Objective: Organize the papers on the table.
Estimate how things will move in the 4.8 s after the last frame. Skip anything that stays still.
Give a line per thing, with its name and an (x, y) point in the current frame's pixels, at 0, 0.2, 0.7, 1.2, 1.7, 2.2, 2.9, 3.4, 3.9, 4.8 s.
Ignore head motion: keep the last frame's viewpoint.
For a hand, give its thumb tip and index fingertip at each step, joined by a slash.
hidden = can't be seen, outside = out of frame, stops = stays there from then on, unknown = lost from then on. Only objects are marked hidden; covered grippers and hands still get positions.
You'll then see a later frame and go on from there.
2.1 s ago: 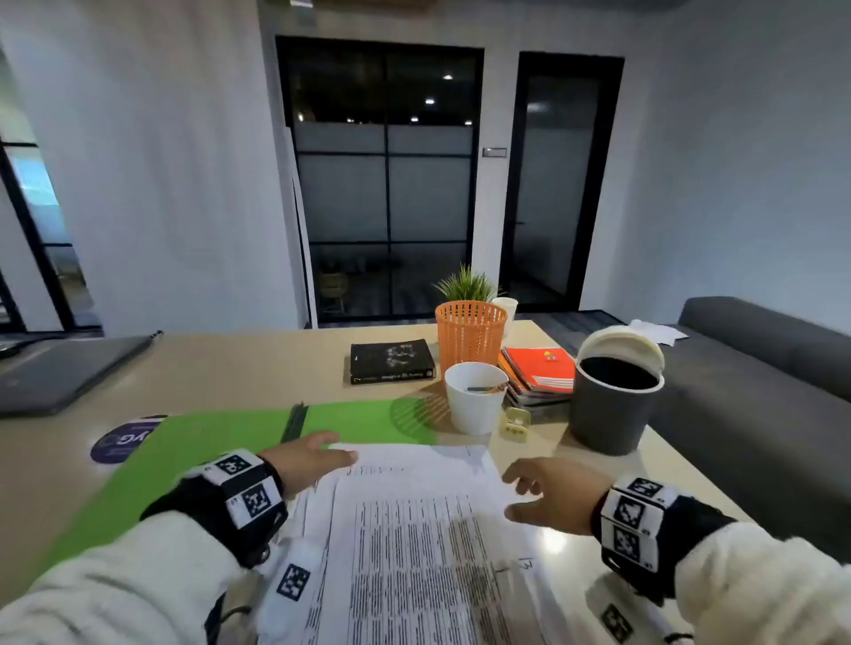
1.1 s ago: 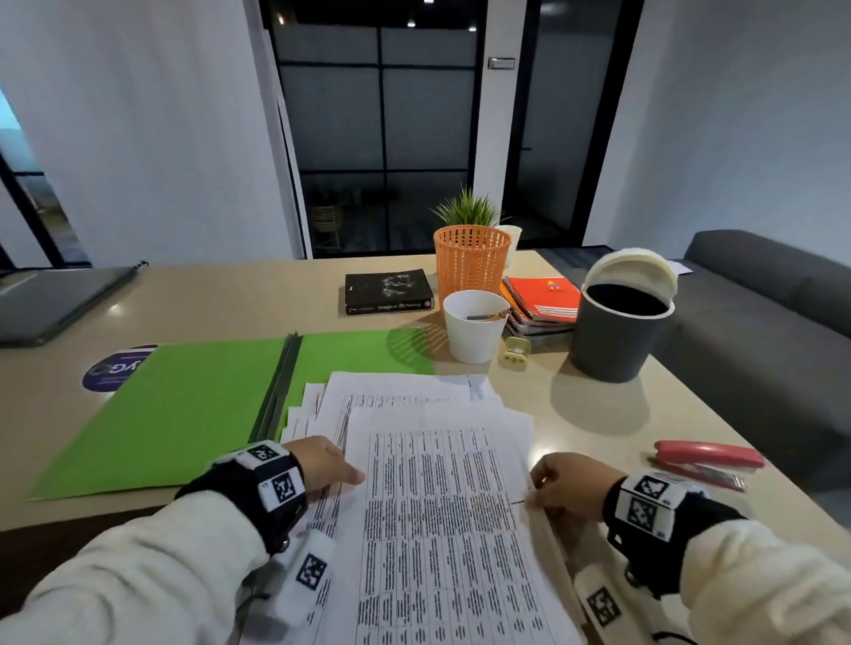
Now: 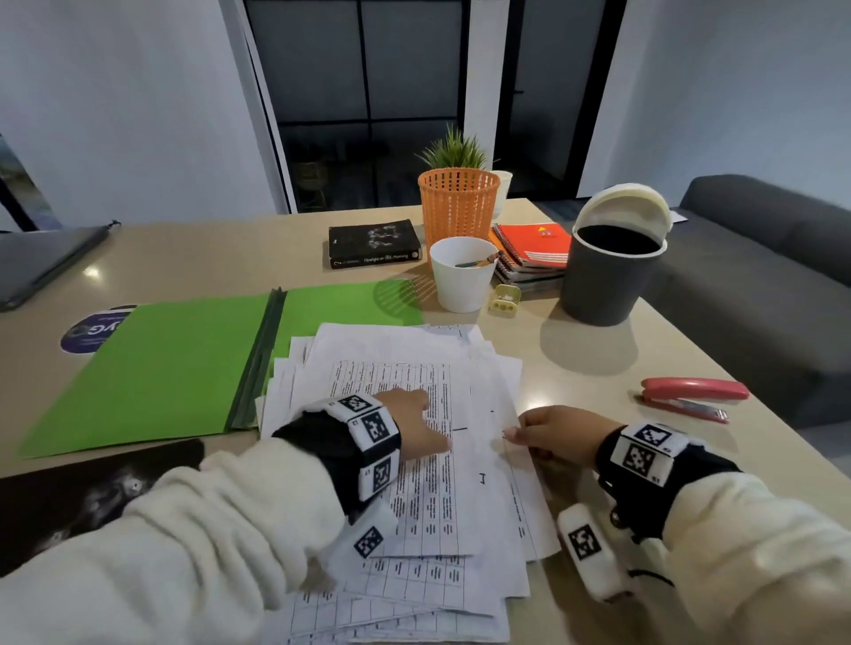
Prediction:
stack of printed papers: (419, 476) (435, 485) (392, 400) (420, 494) (405, 469) (378, 411) (372, 416) (373, 417) (378, 412) (379, 405)
printed sheet with table: hidden hidden hidden hidden hidden hidden hidden hidden (481, 475) (460, 467)
left hand: (453, 441)/(426, 402) (487, 465)/(436, 400) (472, 474)/(441, 400) (434, 447)/(472, 412) (424, 406)/(413, 424) (481, 492)/(453, 456) (480, 489)/(454, 457) (451, 489)/(449, 491) (437, 473)/(433, 482) (436, 458)/(431, 463)
right hand: (502, 432)/(531, 450) (501, 426)/(513, 449) (503, 428)/(516, 450) (504, 430)/(518, 449) (503, 429)/(516, 449) (505, 432)/(506, 448) (506, 435)/(506, 413) (508, 432)/(511, 434) (498, 465)/(494, 456) (465, 451)/(486, 468)

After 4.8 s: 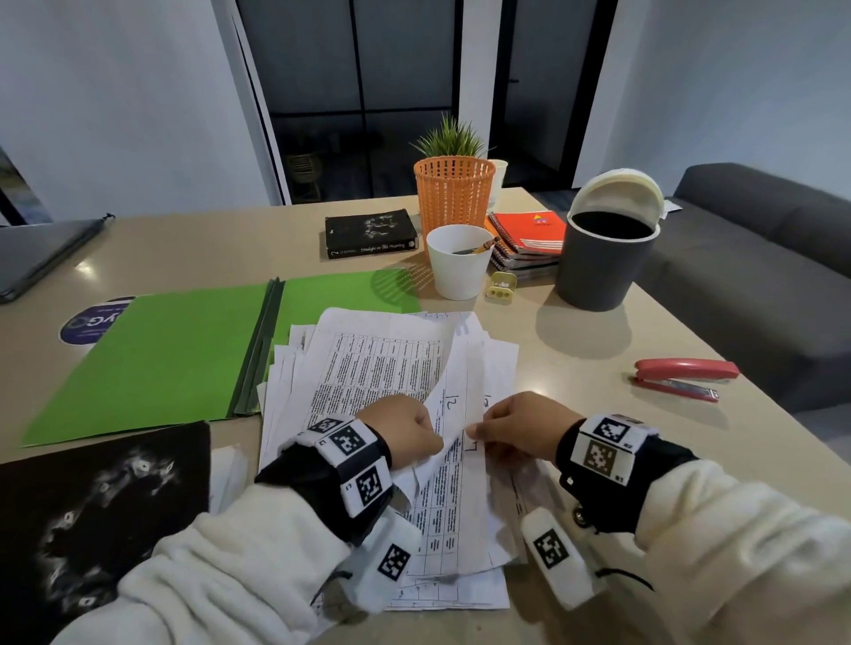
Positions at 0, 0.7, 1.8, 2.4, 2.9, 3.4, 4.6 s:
stack of printed papers: (379, 386) (387, 456) (375, 443) (382, 469) (350, 398) (401, 476) (394, 502)
printed sheet with table: (459, 446) (521, 363) (495, 389) (443, 420) (432, 407) hidden hidden
printed sheet marked 3: hidden hidden hidden hidden hidden (455, 477) (454, 508)
left hand: (436, 437)/(430, 442) (413, 397)/(406, 406) (353, 357)/(377, 350) (401, 393)/(431, 377) (472, 433)/(419, 444) (419, 429)/(418, 408) (437, 446)/(407, 450)
right hand: (463, 430)/(484, 446) (600, 323)/(592, 323) (579, 358)/(572, 347) (484, 379)/(471, 369) (453, 403)/(437, 388) (504, 438)/(498, 443) (512, 505)/(510, 506)

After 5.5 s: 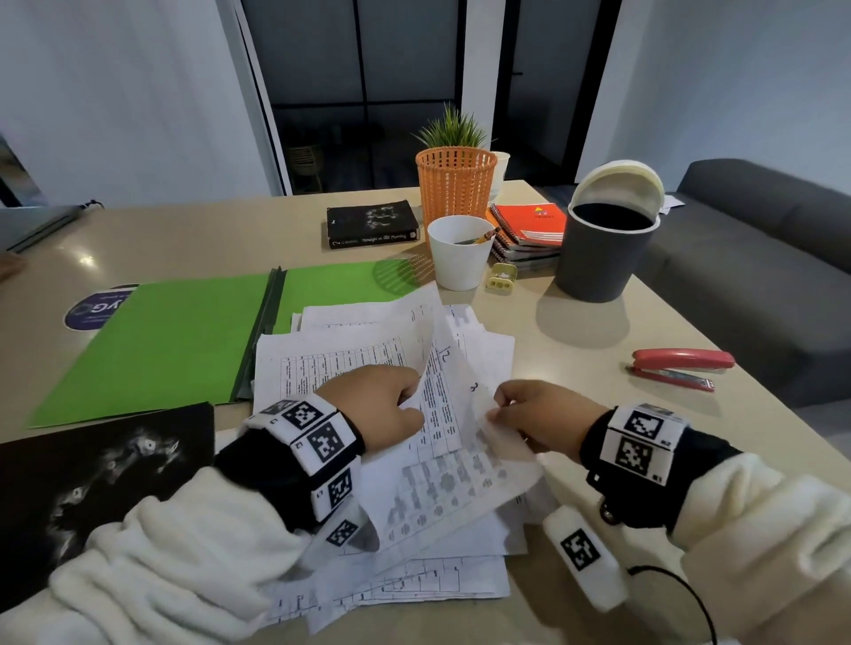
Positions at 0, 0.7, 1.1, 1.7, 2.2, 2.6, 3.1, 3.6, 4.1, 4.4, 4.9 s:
stack of printed papers: (379, 465) (372, 376) (372, 392) (371, 399) (372, 400) (373, 383) (374, 442) (358, 445) (353, 382) (357, 393) (399, 471)
printed sheet marked 3: (452, 465) (577, 322) (627, 283) (593, 304) (567, 335) (569, 332) (519, 372) (428, 407) (421, 451) (424, 468) hidden
left hand: (414, 403)/(394, 401) (452, 425)/(426, 421) (475, 434)/(466, 434) (485, 485)/(474, 452) (493, 494)/(464, 474) (427, 436)/(440, 427) (348, 351)/(352, 352) (384, 373)/(391, 378) (424, 425)/(442, 407) (466, 443)/(434, 367) (403, 431)/(423, 377)
right hand: (489, 416)/(503, 422) (682, 282)/(674, 286) (752, 277)/(745, 278) (715, 312)/(703, 306) (680, 347)/(671, 339) (684, 357)/(680, 349) (619, 376)/(610, 366) (493, 394)/(500, 394) (441, 422)/(441, 437) (460, 443)/(436, 444) (501, 423)/(486, 425)

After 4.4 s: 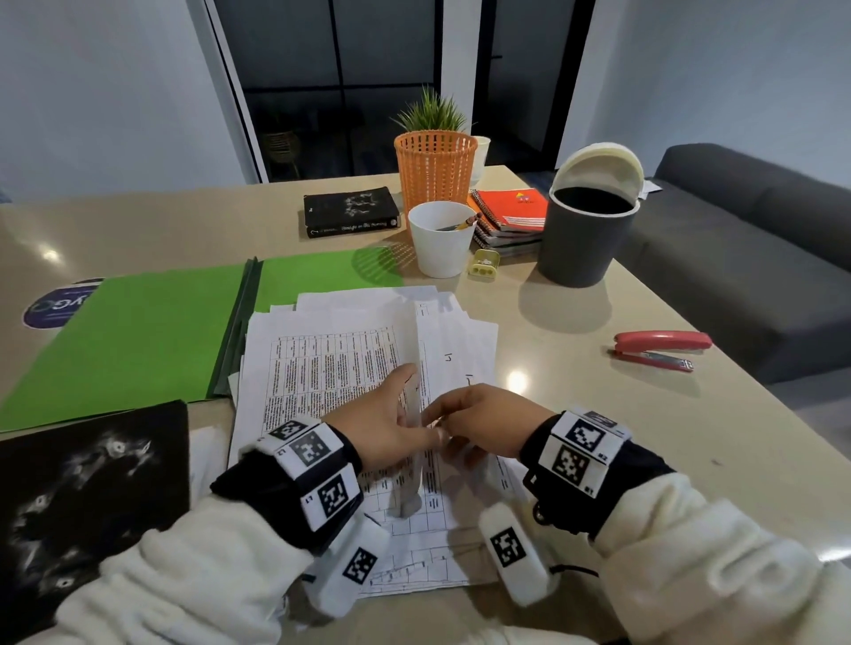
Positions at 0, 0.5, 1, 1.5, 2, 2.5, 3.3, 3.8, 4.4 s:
stack of printed papers: (339, 386) (384, 463) (342, 388) (341, 392) (341, 387) (343, 387) (338, 383) (377, 456) (336, 364)
left hand: (451, 433)/(418, 357) (388, 422)/(407, 367) (404, 437)/(438, 421) (469, 450)/(413, 453) (413, 432)/(423, 397) (435, 419)/(407, 443) (447, 409)/(397, 435) (427, 357)/(370, 400) (434, 391)/(390, 414)
right hand: (446, 432)/(422, 434) (486, 411)/(471, 414) (472, 430)/(466, 439) (459, 435)/(438, 416) (490, 414)/(479, 400) (451, 421)/(469, 440) (448, 424)/(441, 425) (457, 443)/(437, 453) (417, 460)/(414, 452)

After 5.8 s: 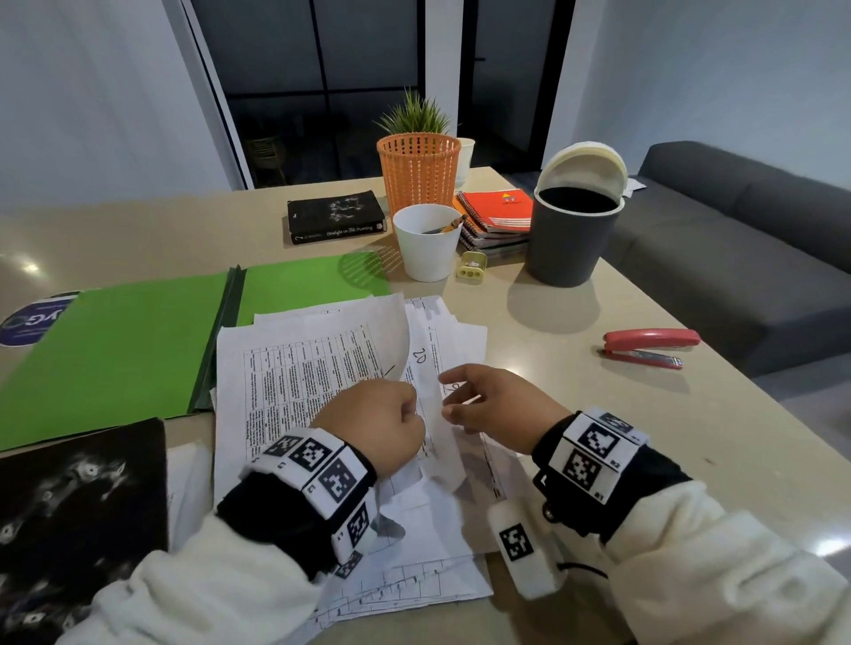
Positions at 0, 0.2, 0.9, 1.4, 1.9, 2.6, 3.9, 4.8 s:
stack of printed papers: (319, 386) (317, 388) (323, 387) (342, 409) (346, 402) (339, 392) (330, 364) (326, 367)
printed sheet marked 20: (432, 412) (433, 421) (433, 393) (567, 262) (603, 271) (599, 297) (579, 322) (575, 329)
left hand: (410, 404)/(411, 415) (413, 405)/(410, 417) (410, 403)/(387, 419) (491, 461)/(457, 414) (490, 449)/(523, 421) (464, 433)/(492, 417) (422, 461)/(474, 431) (435, 454)/(464, 453)
right hand: (441, 406)/(435, 379) (434, 405)/(445, 376) (459, 372)/(465, 397) (672, 269)/(666, 283) (717, 289)/(710, 300) (707, 310)/(694, 317) (679, 327)/(670, 340) (678, 332)/(666, 346)

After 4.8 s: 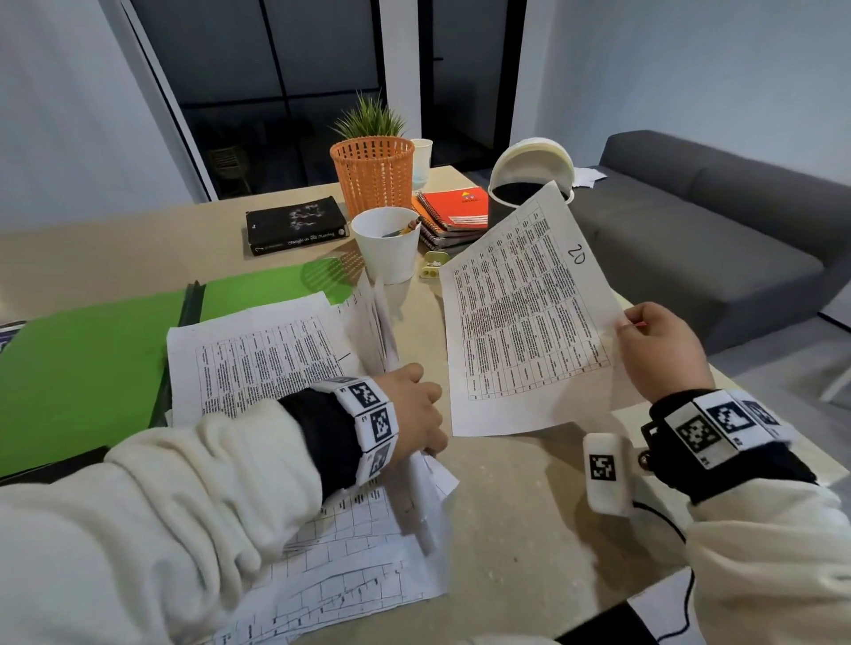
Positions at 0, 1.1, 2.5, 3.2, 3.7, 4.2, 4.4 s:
stack of printed papers: (286, 379) (304, 471) (319, 483) (284, 484) (279, 481) (285, 473) (311, 472)
printed sheet marked 20: (528, 322) (452, 395) (428, 407) (410, 431) stops
printed sheet marked 4: hidden hidden hidden (372, 400) (370, 390) (423, 349) (505, 261)
left hand: (401, 455)/(431, 451) (339, 418)/(370, 431) (346, 402)/(412, 399) (286, 415)/(337, 422) (305, 402)/(343, 406) (317, 406)/(355, 411) (377, 415)/(407, 393)
right hand: (624, 317)/(614, 331) (540, 362)/(533, 373) (490, 383)/(501, 363) (410, 412)/(413, 408) (386, 412)/(395, 418) (517, 308)/(508, 317) (634, 249)/(626, 251)

